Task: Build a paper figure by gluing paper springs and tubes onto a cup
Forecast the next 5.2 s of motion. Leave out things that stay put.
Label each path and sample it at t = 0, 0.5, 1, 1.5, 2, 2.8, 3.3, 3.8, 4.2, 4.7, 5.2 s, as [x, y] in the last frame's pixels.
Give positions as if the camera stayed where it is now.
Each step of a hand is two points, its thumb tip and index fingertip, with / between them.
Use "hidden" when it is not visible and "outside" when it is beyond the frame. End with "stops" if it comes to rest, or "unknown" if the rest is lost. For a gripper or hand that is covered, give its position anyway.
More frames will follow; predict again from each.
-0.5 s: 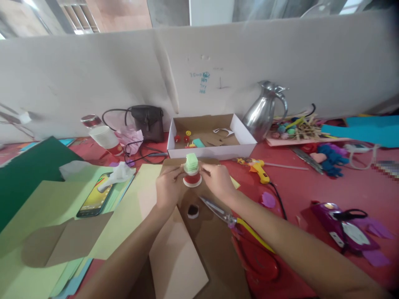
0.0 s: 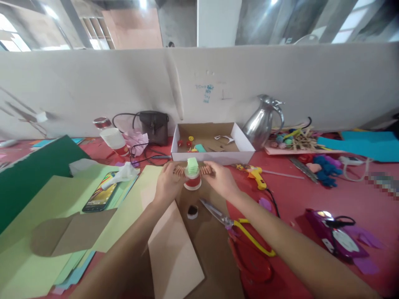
green folded paper spring: [193, 165] [190, 168] [189, 171] [189, 168] [190, 164] [188, 165] [189, 168] [190, 165] [196, 154] [204, 187] [221, 214]
left hand: [187, 177]/[184, 164] [191, 180]/[188, 168] [192, 180]/[188, 166] [191, 180]/[188, 167] [190, 179]/[187, 166] [192, 178]/[187, 164] [192, 179]/[188, 167] [193, 179]/[188, 168] [192, 175]/[186, 160] [202, 190]/[199, 183] [219, 219]/[212, 209]
right hand: [206, 175]/[203, 163] [192, 169]/[183, 163] [192, 172]/[186, 172] [192, 170]/[186, 169] [201, 168]/[191, 159] [195, 168]/[190, 168] [192, 171]/[192, 169] [194, 165]/[191, 165] [198, 153]/[196, 154] [208, 197]/[203, 184] [226, 224]/[222, 207]

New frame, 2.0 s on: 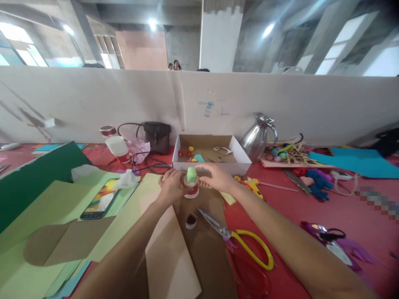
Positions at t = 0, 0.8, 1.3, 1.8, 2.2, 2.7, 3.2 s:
green folded paper spring: [191, 174] [189, 174] [190, 177] [191, 174] [197, 164] [205, 195] [220, 221]
left hand: [190, 188]/[187, 175] [192, 187]/[188, 174] [192, 188]/[189, 176] [193, 188]/[189, 177] [193, 184]/[187, 169] [203, 198]/[200, 192] [218, 226]/[212, 217]
right hand: [201, 178]/[192, 169] [196, 177]/[191, 177] [192, 180]/[192, 178] [194, 175]/[192, 174] [199, 164]/[197, 164] [209, 205]/[204, 192] [225, 231]/[222, 214]

